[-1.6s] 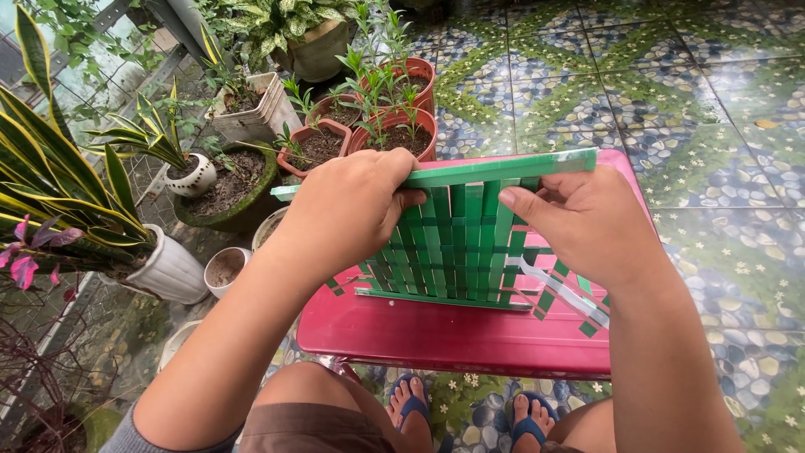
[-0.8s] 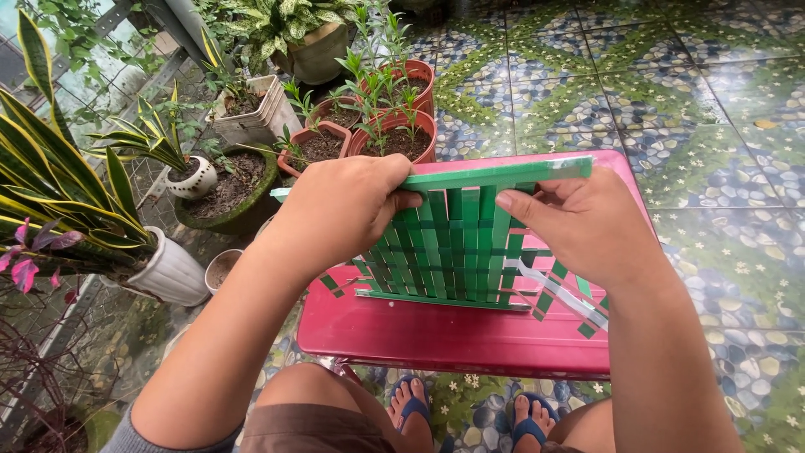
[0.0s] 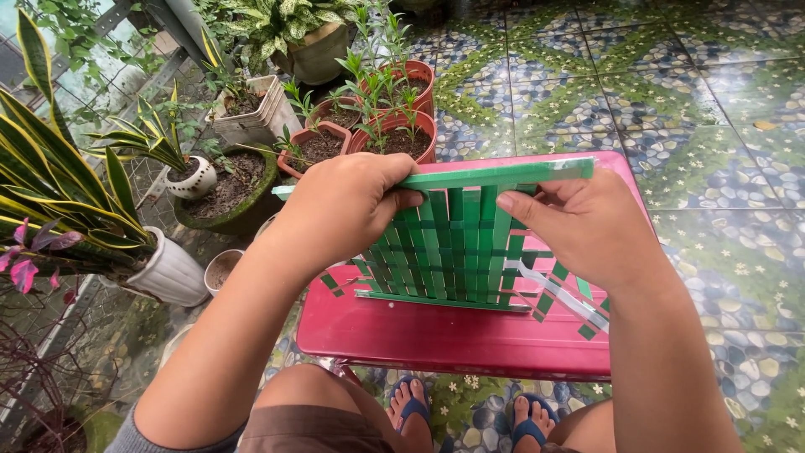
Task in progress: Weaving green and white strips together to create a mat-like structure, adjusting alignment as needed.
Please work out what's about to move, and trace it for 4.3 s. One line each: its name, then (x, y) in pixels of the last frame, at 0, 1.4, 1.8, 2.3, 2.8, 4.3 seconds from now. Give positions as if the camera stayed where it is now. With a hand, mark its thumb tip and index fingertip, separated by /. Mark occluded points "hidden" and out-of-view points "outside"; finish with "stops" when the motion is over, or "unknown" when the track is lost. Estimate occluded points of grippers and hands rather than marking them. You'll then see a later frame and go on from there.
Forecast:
left hand: (410, 196)/(404, 191) (438, 200)/(403, 188) (437, 196)/(399, 188) (427, 198)/(409, 190) (449, 198)/(425, 196) (457, 200)/(439, 190)
right hand: (507, 199)/(512, 220) (522, 189)/(520, 182) (520, 183)/(515, 181) (531, 188)/(527, 184) (521, 200)/(522, 190) (520, 198)/(523, 195)

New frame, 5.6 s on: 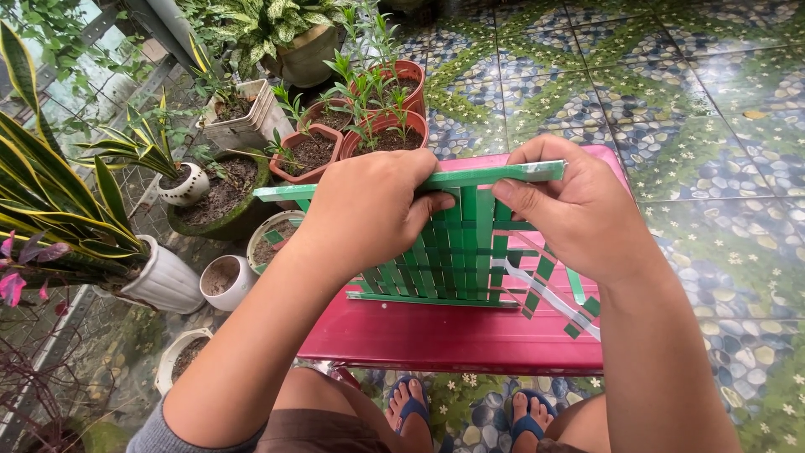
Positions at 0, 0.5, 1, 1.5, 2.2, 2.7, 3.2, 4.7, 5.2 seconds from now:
green woven strip mat: (431, 245) (432, 246) (431, 251) (432, 251) (434, 252) (434, 252) (435, 254) (431, 254) (412, 220)
left hand: (443, 200)/(414, 189) (444, 200)/(414, 192) (464, 206)/(444, 188) (460, 193)/(441, 190) (459, 193)/(449, 184) (459, 191)/(445, 183) (468, 201)/(447, 192) (427, 226)/(407, 200) (362, 198)/(333, 189)
right hand: (499, 184)/(508, 183) (498, 184)/(509, 184) (505, 202)/(513, 201) (492, 213)/(486, 193) (493, 210)/(478, 188) (493, 210)/(478, 184) (492, 210)/(497, 210) (504, 209)/(504, 208) (794, 123)/(767, 111)

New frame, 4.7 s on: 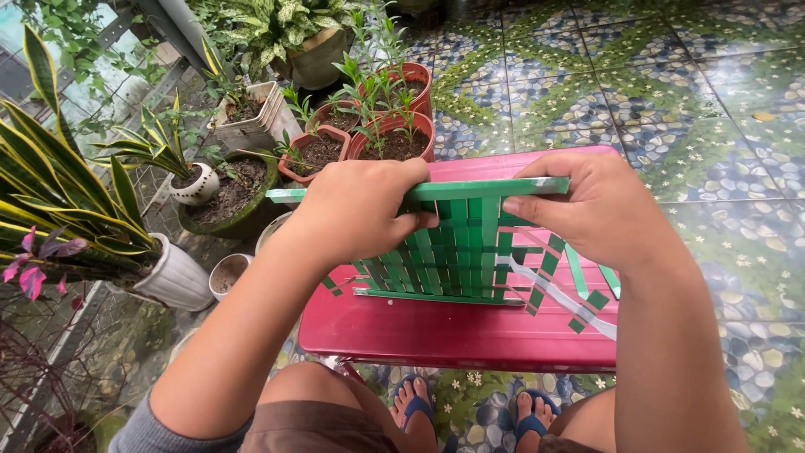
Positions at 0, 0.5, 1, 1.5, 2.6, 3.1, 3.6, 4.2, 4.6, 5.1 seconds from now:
green woven strip mat: (435, 247) (417, 214) (434, 192) (396, 201) (402, 206) (400, 207) (396, 208) (410, 200) (413, 199) (436, 240)
left hand: (431, 219)/(412, 194) (369, 192)/(341, 184) (368, 199)/(355, 188) (294, 187)/(320, 167) (317, 172)/(324, 182) (311, 179)/(322, 182) (303, 194)/(315, 168) (335, 212)/(335, 193) (343, 211)/(337, 191) (368, 222)/(355, 205)
right hand: (506, 203)/(506, 202) (790, 119)/(764, 108) (555, 168)/(541, 150) (539, 145)/(510, 137) (521, 142)/(525, 146) (526, 144)/(525, 151) (530, 161)/(506, 141) (524, 176)/(503, 150) (514, 175)/(499, 150) (513, 211)/(527, 201)

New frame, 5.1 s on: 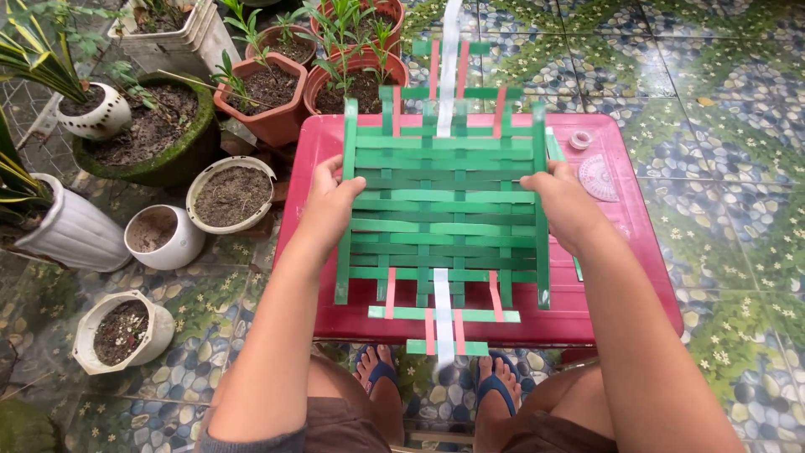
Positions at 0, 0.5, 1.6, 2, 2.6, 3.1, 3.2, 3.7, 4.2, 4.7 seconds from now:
green woven strip mat: (443, 208) (443, 224) (444, 222) (444, 222) (444, 222) (442, 223) (442, 223) (443, 225) (415, 228) (422, 212)
long green strip: (558, 164) (558, 164) (558, 164) (558, 164) (569, 203) (568, 204) (568, 205) (545, 210) (452, 133) (437, 113)
left hand: (364, 181)/(342, 159) (379, 217)/(365, 191) (419, 252)/(432, 247) (408, 229)/(417, 229) (361, 215)/(365, 210) (370, 223)/(366, 216) (370, 223)/(365, 216) (361, 230)/(349, 203) (381, 311)/(378, 317) (440, 305)/(441, 298)
right hand: (532, 180)/(542, 169) (522, 196)/(538, 173) (569, 204)/(583, 205) (575, 208)/(594, 201) (580, 227)/(593, 214) (581, 222)/(587, 227) (585, 222)/(590, 228) (564, 227)/(556, 236) (478, 142)/(482, 152) (480, 125)/(483, 135)

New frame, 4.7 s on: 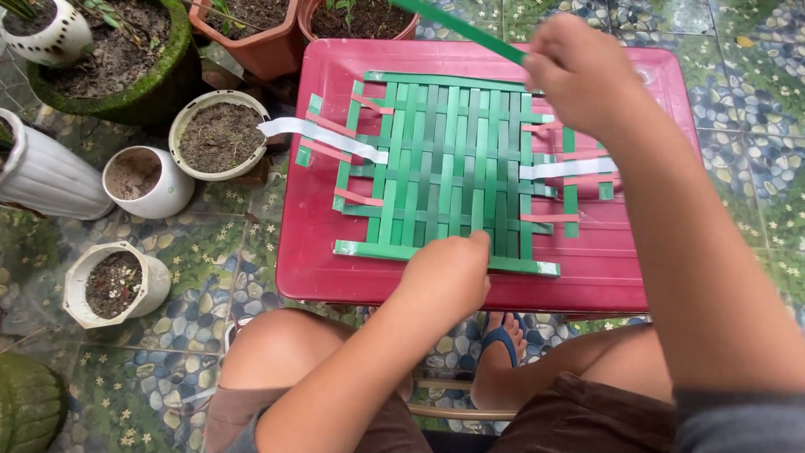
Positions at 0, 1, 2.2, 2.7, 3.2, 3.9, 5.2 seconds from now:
green woven strip mat: (453, 166) (471, 172) (457, 172) (458, 171) (458, 174) (455, 173) (467, 173)
long green strip: (484, 39) (652, 197) (648, 205) (657, 204) (668, 206) (657, 216) (657, 208)
left hand: (472, 274)/(472, 266) (497, 202)/(496, 212) (453, 229)/(446, 198) (487, 256)/(491, 212) (446, 204)/(424, 170) (433, 209)/(399, 188) (490, 299)/(486, 282)
right hand: (536, 58)/(537, 71) (737, 167)/(731, 171) (761, 205)/(755, 199) (770, 200)/(766, 197) (742, 197)/(733, 197) (632, 202)/(617, 202) (623, 213)/(612, 197)

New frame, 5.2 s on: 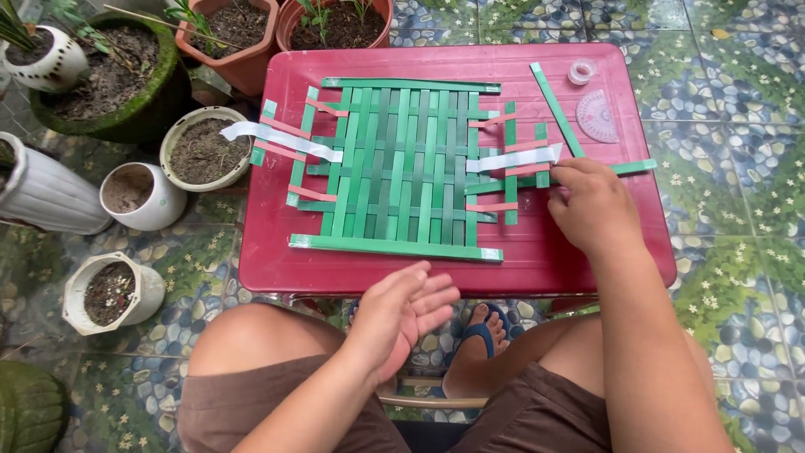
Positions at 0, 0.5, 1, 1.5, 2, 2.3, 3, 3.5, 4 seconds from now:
green woven strip mat: (404, 161) (404, 161) (407, 163) (399, 164) (385, 155) (387, 156) stops
long green strip: (553, 177) (575, 201) (604, 205) (604, 205) (604, 205) (561, 167) (536, 163) (544, 197) (533, 201)
left hand: (421, 274)/(428, 263) (416, 267)/(425, 259) (420, 274)/(430, 264) (426, 251)/(441, 245) (421, 213)/(422, 221) (426, 213)/(429, 222) (417, 216)/(424, 220) stops
right hand: (560, 194)/(552, 180) (551, 198)/(547, 193) (494, 271)/(498, 252) (476, 272)/(486, 253) (511, 242)/(504, 251) (517, 183)/(494, 192) (572, 174)/(543, 180) (513, 185)/(502, 187) (504, 187)/(491, 186)

